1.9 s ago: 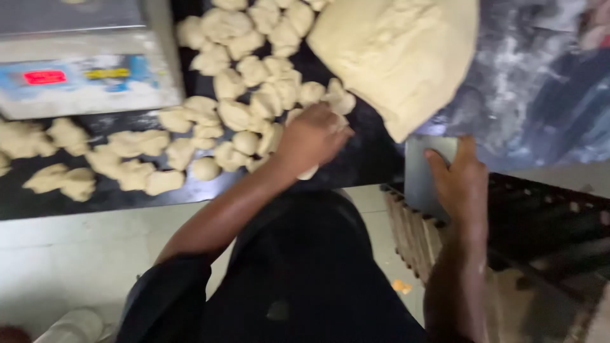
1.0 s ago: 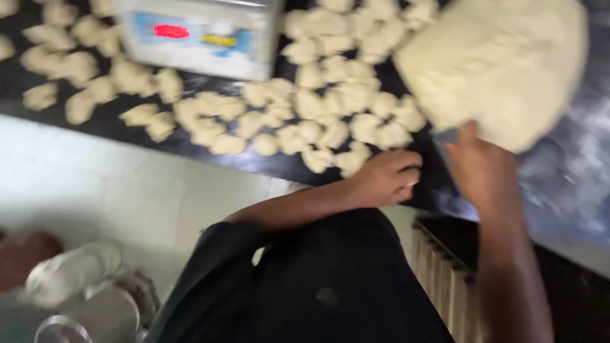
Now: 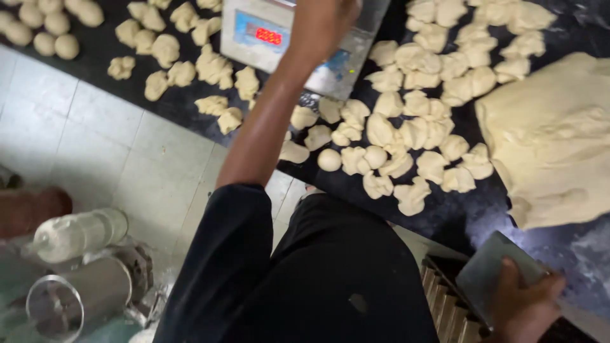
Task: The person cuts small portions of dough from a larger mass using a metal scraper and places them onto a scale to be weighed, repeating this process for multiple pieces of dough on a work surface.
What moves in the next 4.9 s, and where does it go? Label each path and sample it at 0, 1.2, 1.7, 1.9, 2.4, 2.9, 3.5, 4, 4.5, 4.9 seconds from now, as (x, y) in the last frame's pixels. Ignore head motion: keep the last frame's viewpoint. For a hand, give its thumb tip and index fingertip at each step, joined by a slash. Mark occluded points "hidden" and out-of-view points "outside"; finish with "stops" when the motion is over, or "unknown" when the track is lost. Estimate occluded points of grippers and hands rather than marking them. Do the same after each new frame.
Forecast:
metal dough scraper: (496, 276) (602, 326) outside (588, 115) (537, 119) (573, 104) (539, 167) (567, 193) (549, 171) outside
large dough mass: (551, 141) (551, 141) (607, 163) outside outside outside outside stops
left hand: (355, 7)/(346, 3) (546, 130)/(513, 104) (595, 150)/(552, 120) (573, 145)/(538, 124) (569, 186)/(543, 164) (534, 267)/(554, 248) outside/(561, 322) (475, 260)/(468, 216) (457, 237)/(455, 216) (587, 250)/(597, 228)
right hand: (506, 268)/(537, 281) outside outside (595, 126)/outside (549, 129)/(557, 111) (577, 120)/(609, 103) (554, 179)/(559, 172) (570, 204)/(579, 199) (555, 189)/(562, 156) outside

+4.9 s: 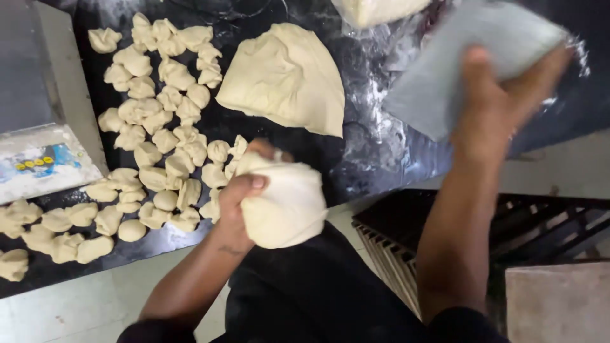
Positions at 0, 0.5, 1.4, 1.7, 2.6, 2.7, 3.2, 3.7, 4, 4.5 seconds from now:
metal dough scraper: (472, 67) (464, 192) (308, 230) (287, 207) (294, 219) (294, 221) (268, 204) (308, 239) (305, 236) (319, 217)
long dough strip: (281, 202) (339, 150) (241, 167) (193, 159) (193, 159) (193, 159) (193, 159) (193, 159) (193, 159) (303, 161)
small dough piece: hidden hidden hidden (266, 205) outside outside (106, 115) (204, 110) (246, 108) (241, 118)
left hand: (258, 182)/(272, 159) (285, 208)/(278, 186) (271, 218)/(272, 199) (266, 215)/(269, 202) (204, 192)/(206, 182) (252, 207)/(257, 191) (203, 197)/(199, 175) (70, 76)/(55, 71) (244, 139)/(224, 100) (268, 216)/(273, 207)
right hand: (471, 58)/(542, 32) (477, 184)/(503, 174) (305, 219)/(325, 209) (284, 201)/(297, 183) (292, 207)/(314, 199) (292, 207)/(311, 195) (263, 192)/(284, 171) (301, 226)/(331, 217) (302, 231)/(327, 222) (307, 209)/(321, 202)

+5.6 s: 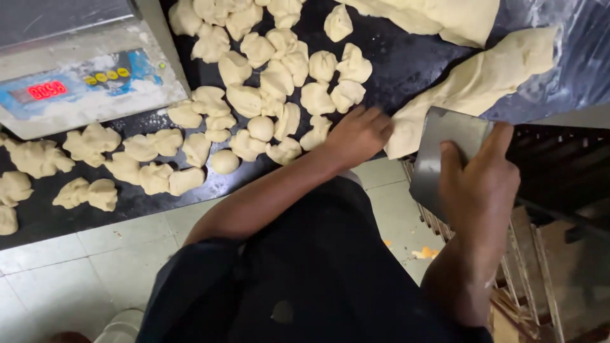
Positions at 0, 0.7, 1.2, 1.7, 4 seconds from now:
metal dough scraper: (448, 160) (445, 178) (436, 191) (467, 216) (425, 181)
long dough strip: (472, 86) (472, 86) (472, 86) (514, 97) (503, 88)
left hand: (381, 136)/(387, 127) (261, 32)/(255, 6) unknown
right hand: (442, 144)/(486, 119) (445, 161)/(483, 151) (437, 178)/(468, 178) (475, 200)/(507, 196) (424, 162)/(459, 152)

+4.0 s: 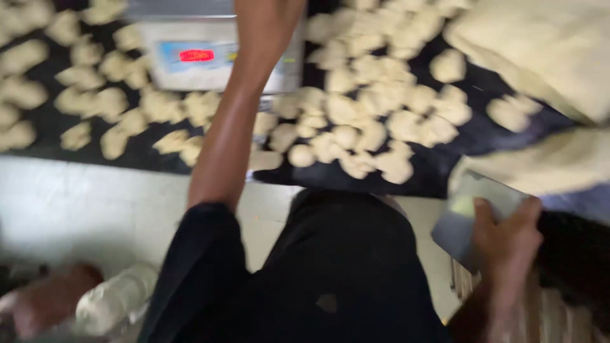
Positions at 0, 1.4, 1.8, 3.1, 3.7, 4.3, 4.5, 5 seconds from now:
metal dough scraper: (474, 217) (451, 183) (481, 204) (496, 222) (516, 252) (462, 167) (467, 181) (465, 191)
small dough piece: hidden (313, 10) hidden hidden (444, 148) stops
right hand: (477, 198)/(516, 196) (452, 168)/(485, 153) (487, 185)/(533, 171) (505, 206)/(542, 204) (528, 234)/(564, 240) (461, 156)/(491, 141) (462, 166)/(494, 151) (467, 172)/(503, 156)

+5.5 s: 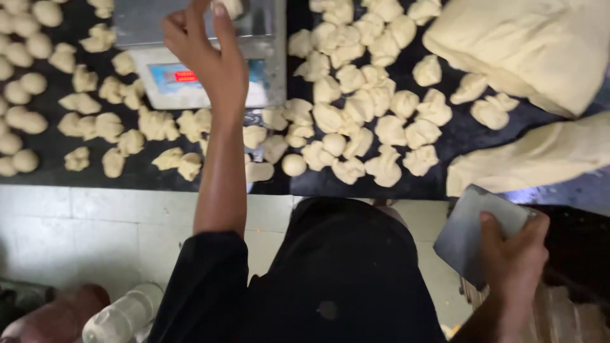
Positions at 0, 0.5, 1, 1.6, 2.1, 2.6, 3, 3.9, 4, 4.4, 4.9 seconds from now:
metal dough scraper: (478, 233) (527, 228) (482, 204) (471, 195) (471, 186) (492, 204) (501, 242) (452, 169) (450, 162) (483, 211) (526, 212)
small dough piece: (227, 8) (245, 9) hidden hidden hidden (487, 120) (512, 109) stops
small dough piece: hidden hidden hidden hidden hidden hidden hidden (442, 183) (437, 173) (281, 7) (231, 15)
left hand: (236, 18)/(228, 11) (452, 180)/(454, 175) (430, 169)/(434, 139) (350, 72)/(332, 40) (424, 178)/(439, 154) (442, 131)/(450, 116) (434, 165)/(446, 155) (421, 187)/(435, 176) (410, 175)/(420, 162) (280, 22)/(275, 32) (445, 173)/(446, 168)
right hand: (484, 216)/(523, 217) (528, 208)/(574, 195) (481, 184)/(518, 173) (473, 177)/(505, 167) (469, 167)/(498, 153) (500, 185)/(536, 177) (516, 227)/(546, 228) (452, 155)/(481, 142) (450, 152)/(479, 138) (486, 187)/(522, 180) (530, 192)/(573, 182)

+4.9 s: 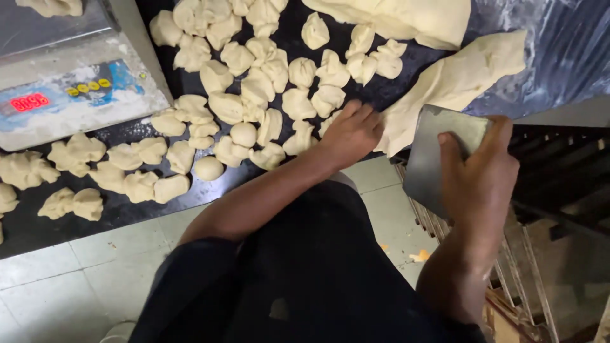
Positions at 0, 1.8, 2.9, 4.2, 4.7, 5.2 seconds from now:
metal dough scraper: (443, 157) (426, 148) (458, 183) (451, 150) (402, 135) (413, 137)
long dough strip: (453, 84) hidden (478, 100) (458, 86) stops
left hand: (372, 133)/(373, 127) (48, 200)/(48, 200) (380, 159)/(390, 139) (377, 134)/(380, 126) (252, 77)/(224, 40) unknown
right hand: (443, 136)/(478, 117) (418, 122)/(465, 91) (460, 168)/(489, 159) (440, 135)/(488, 102) (396, 116)/(433, 87) (408, 120)/(447, 94)

